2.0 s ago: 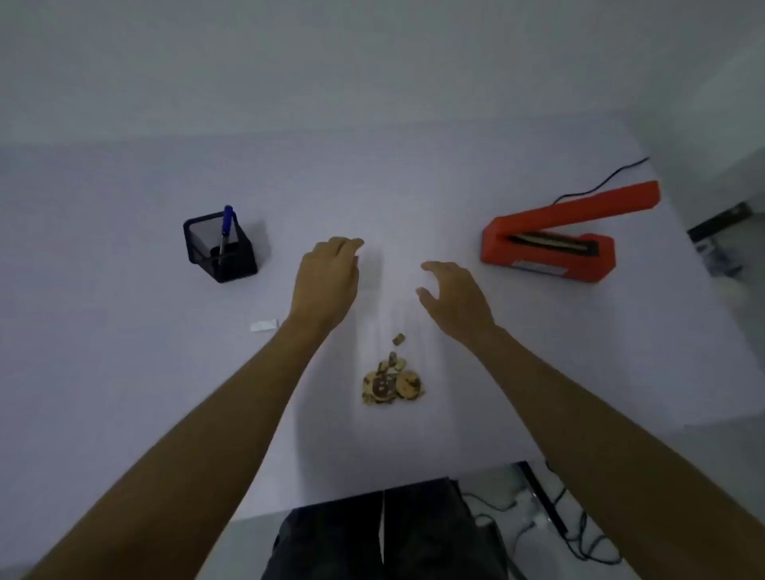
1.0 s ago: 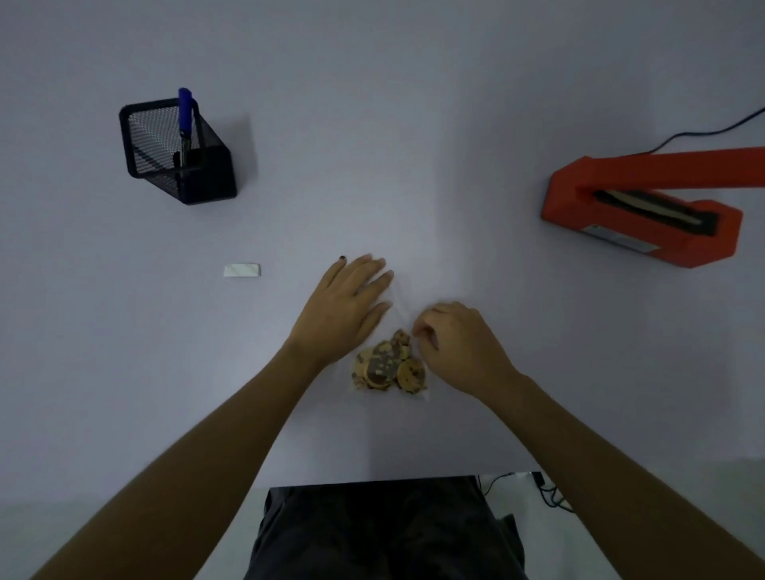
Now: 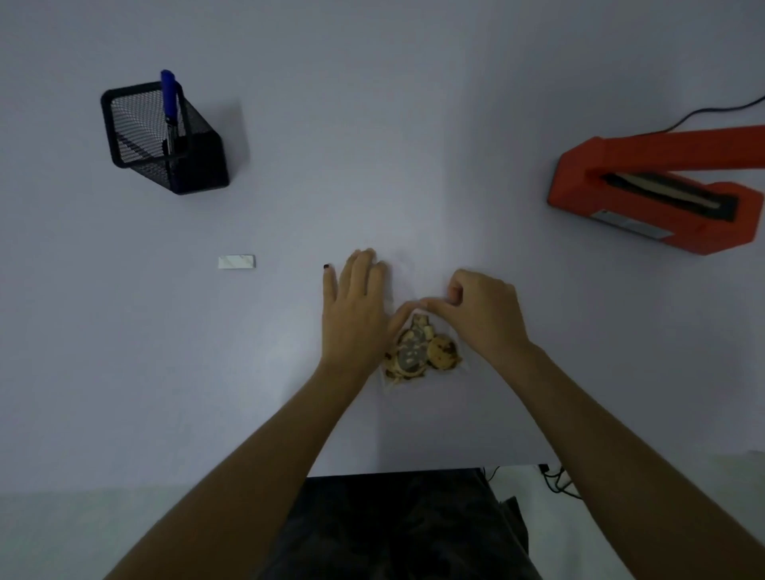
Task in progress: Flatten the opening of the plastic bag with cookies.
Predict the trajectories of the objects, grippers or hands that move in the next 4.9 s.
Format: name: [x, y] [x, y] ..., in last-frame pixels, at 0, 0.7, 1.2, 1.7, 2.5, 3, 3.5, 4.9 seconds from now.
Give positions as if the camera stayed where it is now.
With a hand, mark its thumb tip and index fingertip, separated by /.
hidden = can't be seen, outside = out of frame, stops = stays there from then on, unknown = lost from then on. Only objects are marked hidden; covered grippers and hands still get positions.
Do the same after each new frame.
clear plastic bag of cookies: [416, 318] [416, 311] [407, 312] [414, 314] [422, 306] stops
left hand: [413, 300]/[379, 270] [388, 315]/[381, 255] [386, 318]/[376, 255] [400, 285]/[402, 242] [388, 324]/[380, 235] [390, 325]/[381, 233] [391, 322]/[383, 233] [369, 309]/[388, 272]
right hand: [416, 301]/[459, 305] [441, 309]/[454, 300] [410, 294]/[409, 248] [422, 296]/[430, 247] [413, 303]/[446, 218] [439, 286]/[445, 223] [447, 299]/[452, 248] [447, 297]/[488, 223]

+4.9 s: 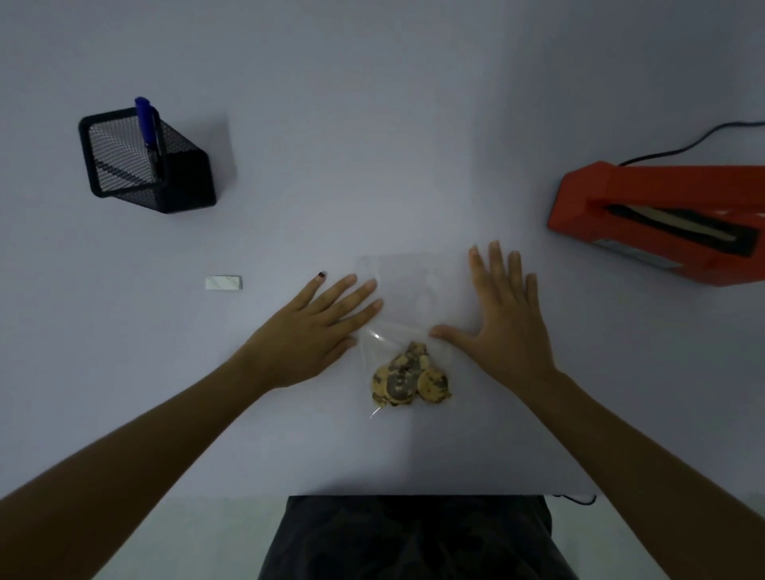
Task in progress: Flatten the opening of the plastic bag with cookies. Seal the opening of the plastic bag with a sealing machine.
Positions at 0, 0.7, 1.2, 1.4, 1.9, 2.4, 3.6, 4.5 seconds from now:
clear plastic bag of cookies: [405, 334] [411, 333] [424, 341] [482, 352] [653, 340] [678, 310] [680, 307] [660, 304]
orange heat sealing machine: [665, 222] [665, 222] [665, 222] [665, 222] [665, 222] [665, 222] [751, 226] [674, 228]
left hand: [352, 334]/[373, 296] [390, 318]/[373, 309] [392, 326]/[405, 334] [449, 327]/[465, 332] [610, 298]/[613, 310] [638, 250]/[642, 265] [644, 237]/[636, 257] [610, 271]/[598, 272]
right hand: [432, 325]/[478, 248] [430, 324]/[476, 255] [463, 333]/[457, 332] [521, 353]/[514, 352] [697, 331]/[662, 338] [708, 282]/[689, 289] outside outside

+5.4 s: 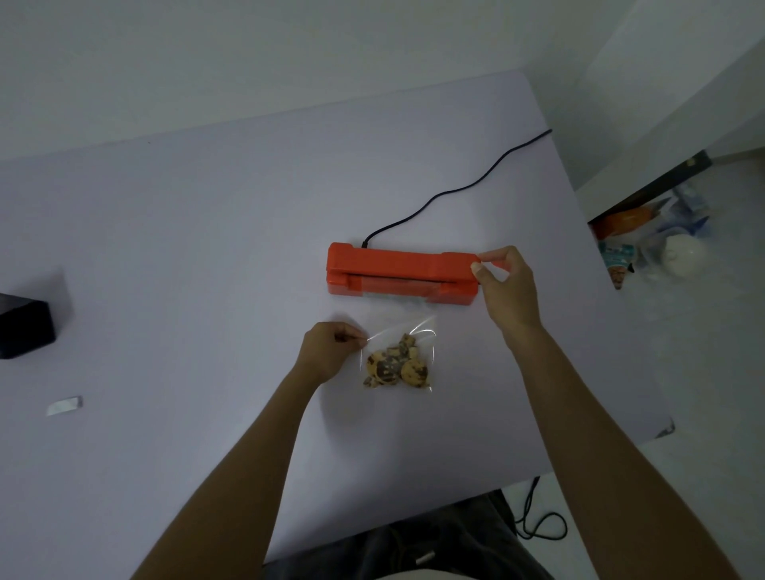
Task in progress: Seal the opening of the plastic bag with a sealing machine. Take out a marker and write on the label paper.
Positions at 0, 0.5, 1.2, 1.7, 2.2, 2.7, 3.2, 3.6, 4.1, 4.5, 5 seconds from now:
clear plastic bag of cookies: [399, 332] [399, 332] [399, 329] [400, 327] [392, 308] [382, 321] [250, 379] [187, 413] stops
left hand: [364, 340]/[364, 337] [362, 339]/[364, 338] [345, 301]/[311, 259] [335, 271]/[341, 240] [338, 271]/[338, 241] [306, 312]/[309, 269] [222, 402]/[229, 407] [146, 379]/[146, 364] outside outside outside
right hand: [476, 264]/[481, 260] [477, 263]/[481, 260] [525, 222]/[511, 218] [426, 306]/[423, 309] [412, 297]/[407, 301] [400, 314]/[397, 315] [283, 354]/[281, 354] [239, 338]/[271, 306] outside outside outside

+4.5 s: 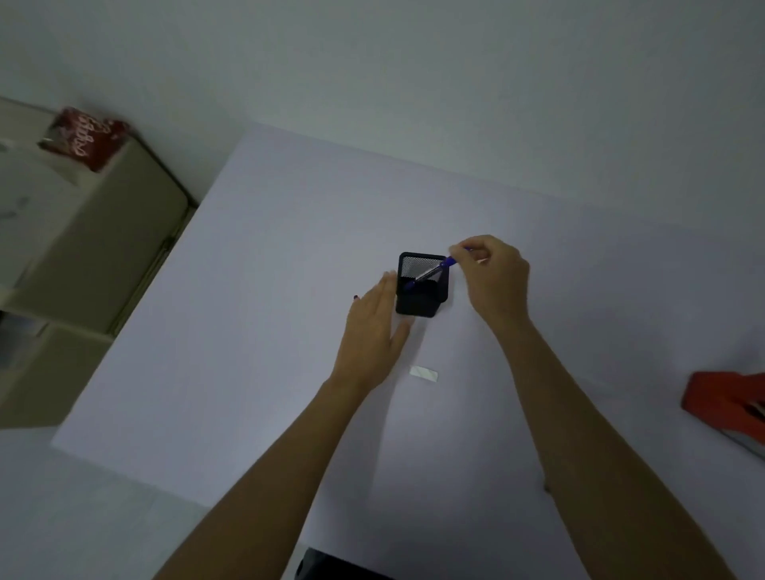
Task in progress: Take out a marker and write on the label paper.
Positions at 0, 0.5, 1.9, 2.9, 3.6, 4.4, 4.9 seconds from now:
blue marker pen: [442, 265] [487, 278] [529, 344] [437, 412] [431, 410] [450, 384] [427, 387]
small blue marker cap: [411, 285] [434, 301] [352, 320] stops
left hand: [408, 314]/[390, 272] [432, 308]/[432, 296] [348, 325]/[348, 319] [428, 376]/[419, 355] [423, 364]/[428, 361] [425, 369]/[431, 364] [416, 370]/[416, 380]
right hand: [456, 246]/[460, 251] [503, 253]/[500, 272] [510, 324]/[491, 325] [438, 423]/[432, 398] [427, 413]/[433, 386] [448, 369]/[450, 373] [430, 384]/[423, 384]

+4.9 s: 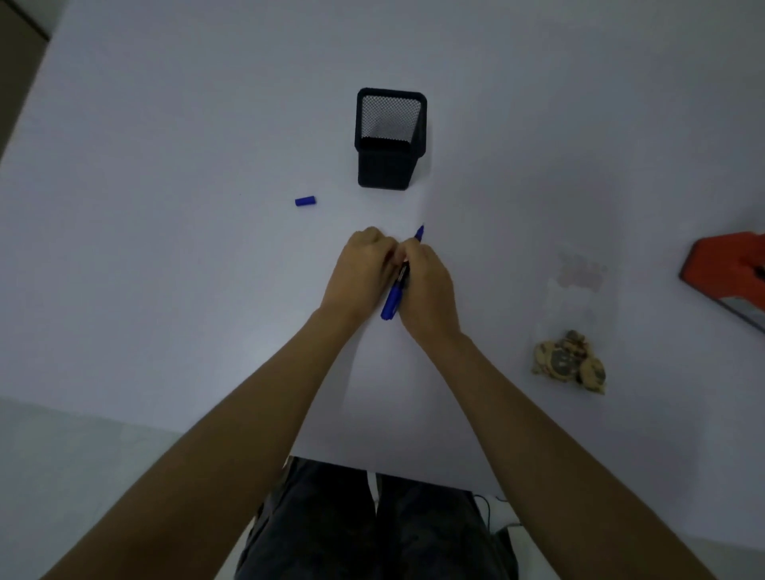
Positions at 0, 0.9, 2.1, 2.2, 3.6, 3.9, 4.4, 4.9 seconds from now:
blue marker pen: [402, 275] [414, 250] [442, 251] [441, 252] [442, 252] [445, 242] stops
left hand: [387, 253]/[388, 265] [383, 288]/[392, 267] stops
right hand: [405, 268]/[397, 269] [397, 227]/[397, 223] [404, 226]/[409, 248] [405, 225]/[412, 246] [405, 223]/[411, 243] [409, 222]/[410, 245] [416, 227]/[415, 247] [416, 229]/[416, 249]

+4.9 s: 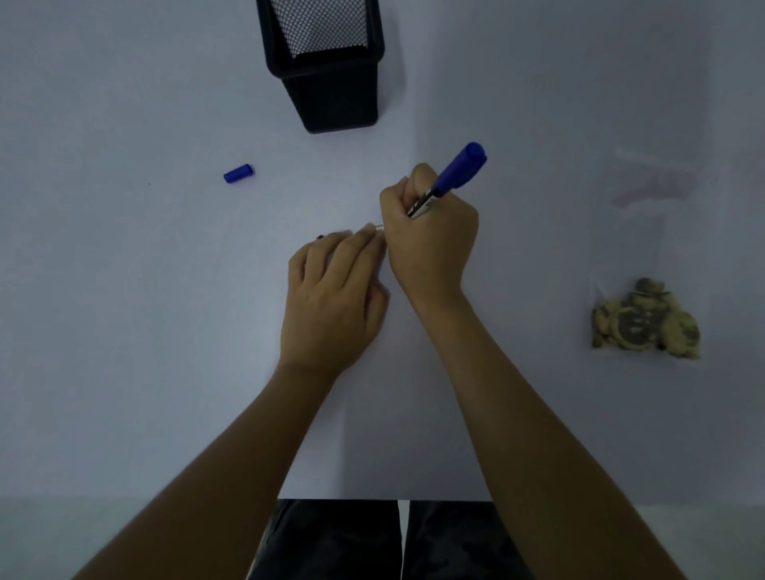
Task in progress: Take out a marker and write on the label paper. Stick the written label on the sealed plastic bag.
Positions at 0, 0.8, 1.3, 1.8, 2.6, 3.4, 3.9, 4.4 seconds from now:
blue marker pen: [440, 187] [454, 191] [452, 191] [456, 186] [588, 184] [570, 164] hidden hidden
small blue marker cap: [239, 173] [239, 173] [239, 173] [239, 173] [239, 173] [262, 189] [162, 79] outside
small white paper label: [379, 227] [382, 227] [382, 228] [384, 230] [392, 228] [387, 241] stops
left hand: [373, 275]/[370, 237] [373, 275]/[371, 235] [371, 275]/[369, 234] [370, 275]/[368, 234] [363, 279]/[372, 236] [248, 197]/[257, 196] unknown
right hand: [400, 182]/[405, 211] [408, 179]/[409, 210] [411, 180]/[409, 210] [413, 180]/[416, 211] [488, 175]/[509, 192] [447, 142]/[403, 145] unknown

